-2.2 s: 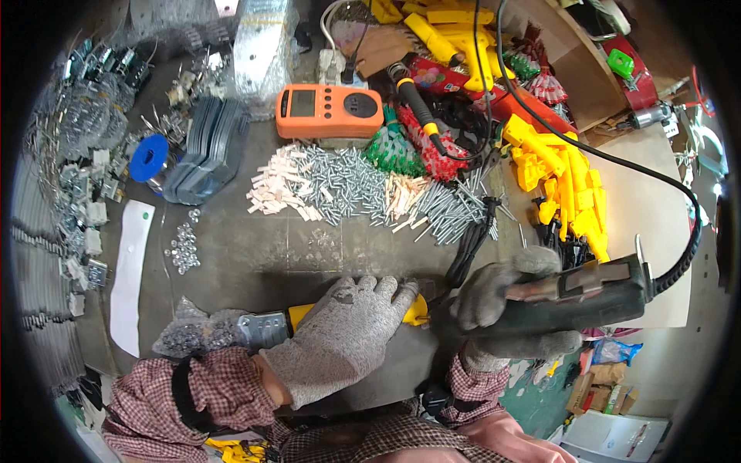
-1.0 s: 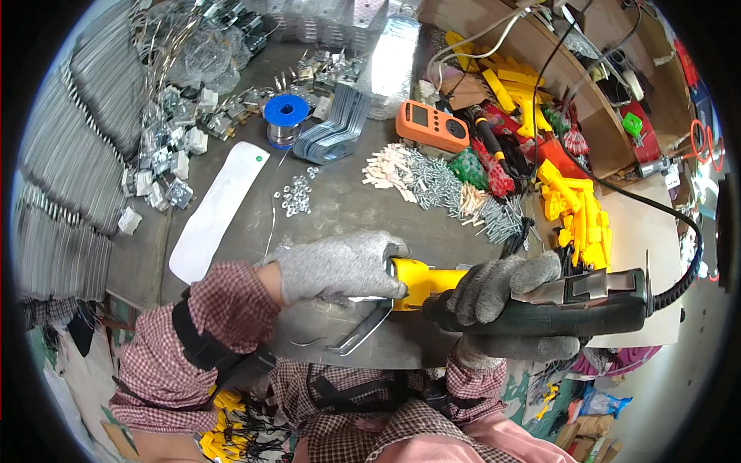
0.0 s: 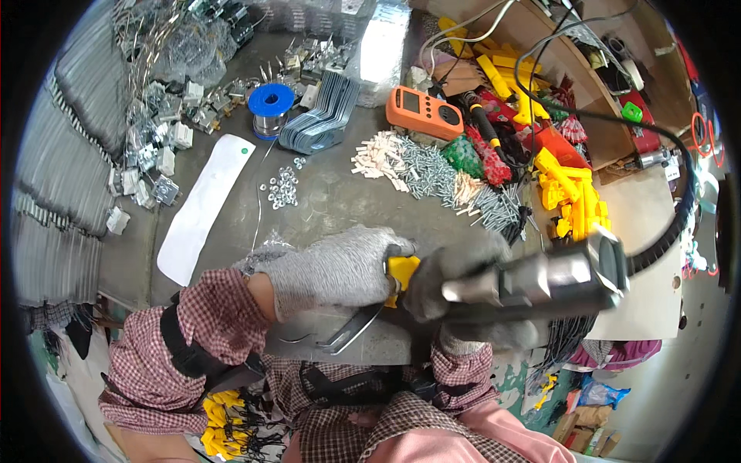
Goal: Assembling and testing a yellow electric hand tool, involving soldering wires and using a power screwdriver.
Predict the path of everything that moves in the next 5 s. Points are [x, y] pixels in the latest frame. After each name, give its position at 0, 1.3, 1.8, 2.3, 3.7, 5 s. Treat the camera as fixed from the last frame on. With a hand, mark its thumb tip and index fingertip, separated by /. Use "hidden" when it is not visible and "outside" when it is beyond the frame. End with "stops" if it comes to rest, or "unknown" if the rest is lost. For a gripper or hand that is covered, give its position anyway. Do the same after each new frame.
yellow-handled electric tool: [401, 275] [407, 292] [408, 290] [408, 281] [392, 287] [396, 285]
dark green power screwdriver: [527, 287] [548, 253] [534, 245] [549, 218] [503, 263] [499, 260]
left hand: [392, 291]/[407, 265] [397, 303]/[401, 254] [395, 305]/[399, 256] [406, 301]/[409, 250] [382, 321]/[371, 261] [386, 308]/[369, 254]
right hand: [526, 338]/[463, 280] [555, 314]/[490, 226] [491, 274]/[468, 263] [546, 238]/[520, 185] [545, 252]/[534, 238] [541, 248]/[530, 232]

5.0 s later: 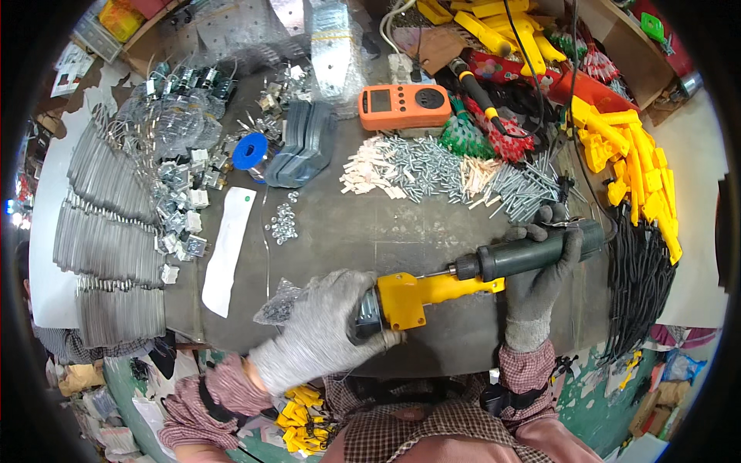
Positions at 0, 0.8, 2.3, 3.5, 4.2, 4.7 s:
yellow-handled electric tool: [401, 301] [406, 317] [403, 319] [396, 312] stops
dark green power screwdriver: [527, 253] [520, 262] [518, 262] [517, 254] [510, 264] [517, 265]
left hand: [389, 325]/[370, 272] [377, 323]/[370, 289] [375, 319]/[389, 286] [393, 342]/[383, 278] [363, 341]/[376, 282] [365, 337]/[367, 274]
right hand: [578, 232]/[562, 212] [579, 238]/[558, 227] [576, 240]/[558, 221] [571, 238]/[552, 220] [564, 250]/[554, 225] [558, 250]/[550, 208]

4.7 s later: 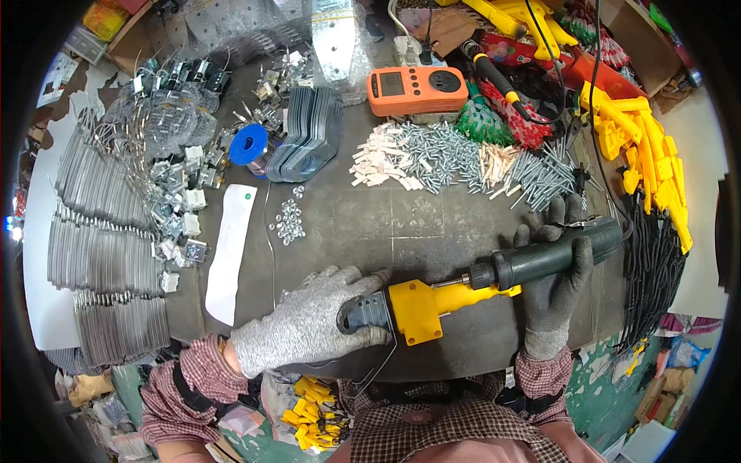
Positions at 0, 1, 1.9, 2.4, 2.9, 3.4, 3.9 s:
yellow-handled electric tool: [413, 311] [419, 299] [426, 298] [422, 296] [425, 298] [423, 301] [424, 306]
dark green power screwdriver: [542, 258] [557, 283] [553, 285] [548, 279] [549, 282] [549, 276] [551, 287]
left hand: [383, 341]/[382, 272] [381, 334]/[383, 277] [376, 307]/[378, 266] [298, 236]/[299, 222] [386, 334]/[387, 313] [380, 337]/[391, 317] [393, 334]/[381, 308]
right hand: [585, 243]/[574, 198] [613, 266]/[603, 240] [602, 274]/[591, 233] [598, 267]/[584, 228] [600, 268]/[586, 230] [596, 259]/[580, 243] [599, 268]/[585, 255]

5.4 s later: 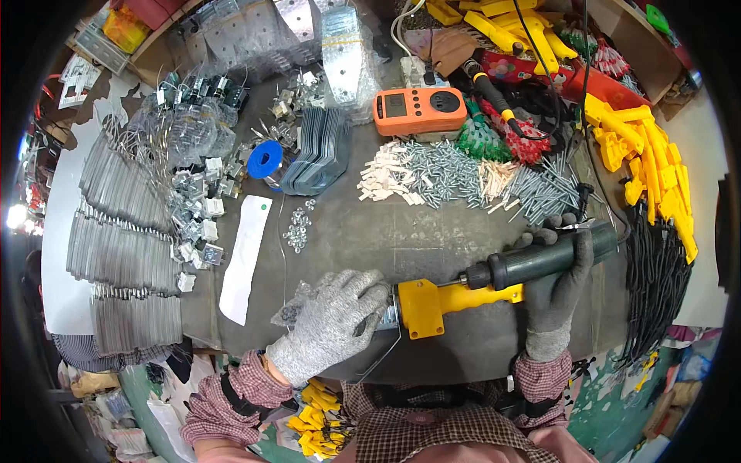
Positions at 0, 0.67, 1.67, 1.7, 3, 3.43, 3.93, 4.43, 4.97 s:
dark green power screwdriver: [540, 259] [531, 249] [530, 254] [530, 254] [535, 261] [526, 259] [530, 262] [557, 264] [628, 270]
left hand: [373, 309]/[383, 292] [381, 304]/[384, 287] [377, 306]/[382, 291] [378, 306]/[383, 292] [375, 303]/[380, 290] [376, 309]/[382, 295] [377, 315]/[381, 298] [358, 337]/[365, 305] [356, 329]/[366, 292]
right hand: [586, 234]/[573, 218] [581, 230]/[566, 207] [580, 232]/[566, 212] [581, 232]/[566, 213] [580, 239]/[569, 220] [577, 242]/[567, 230] [583, 245]/[571, 229] [596, 261]/[583, 220] [617, 257]/[624, 225]

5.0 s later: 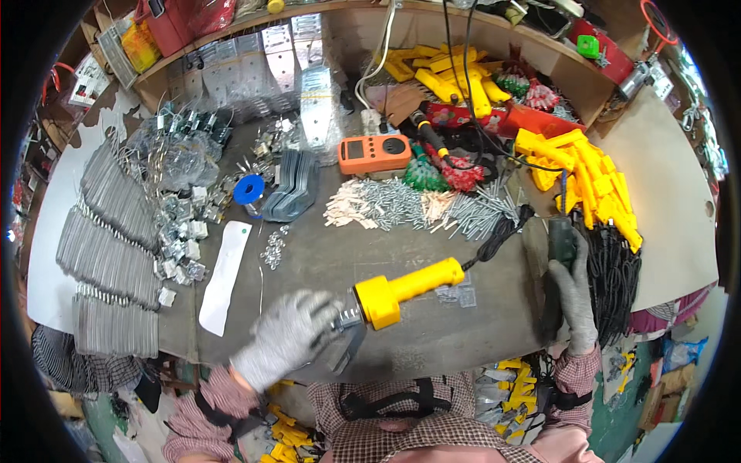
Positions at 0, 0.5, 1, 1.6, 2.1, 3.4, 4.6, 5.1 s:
yellow-handled electric tool: [376, 302] [414, 305] [414, 305] [414, 305] [387, 310] [192, 413] hidden hidden
white sticker backing strip: [223, 278] [238, 256] [255, 287] [283, 318] [311, 370] hidden hidden hidden
left hand: [329, 339]/[338, 305] [239, 275]/[226, 254] [249, 276]/[251, 256] [278, 293]/[280, 283] [321, 339]/[323, 322] unknown
right hand: [558, 261]/[563, 235] [405, 249]/[401, 215] [258, 283]/[253, 219] [312, 276]/[310, 253] [426, 332]/[425, 317] [509, 328]/[490, 254] [419, 453]/[375, 434] [526, 415]/[506, 400]

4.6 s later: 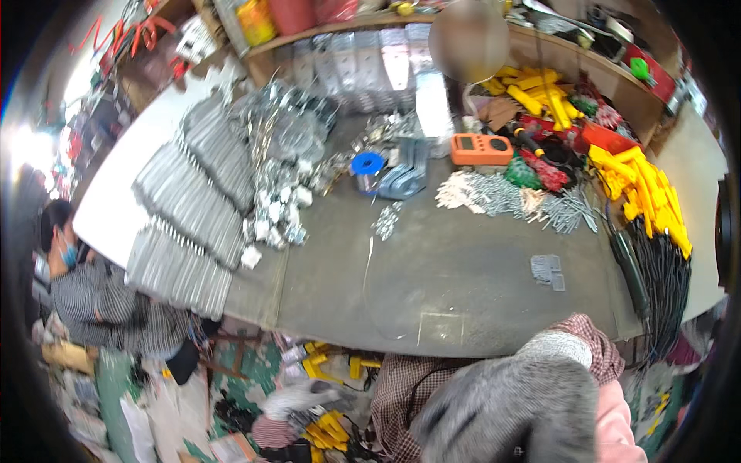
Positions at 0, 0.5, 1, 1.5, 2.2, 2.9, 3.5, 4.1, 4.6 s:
forked metal bracket: hidden hidden hidden hidden hidden hidden hidden [557, 262] [520, 245]
left hand: [343, 397]/[340, 389] [292, 119]/[277, 102] [269, 110]/[248, 99] [278, 100]/[256, 90] [499, 324]/[514, 279] [496, 317]/[489, 275] [500, 316]/[508, 285] [506, 298]/[514, 263] [508, 309]/[514, 293]
right hand: [556, 387]/[511, 375] [633, 343]/[614, 335] [560, 265]/[543, 257] [417, 188]/[411, 175] [422, 179]/[409, 169] [413, 189]/[401, 178] [420, 166]/[413, 146] [566, 304]/[561, 291] [535, 294]/[532, 281]

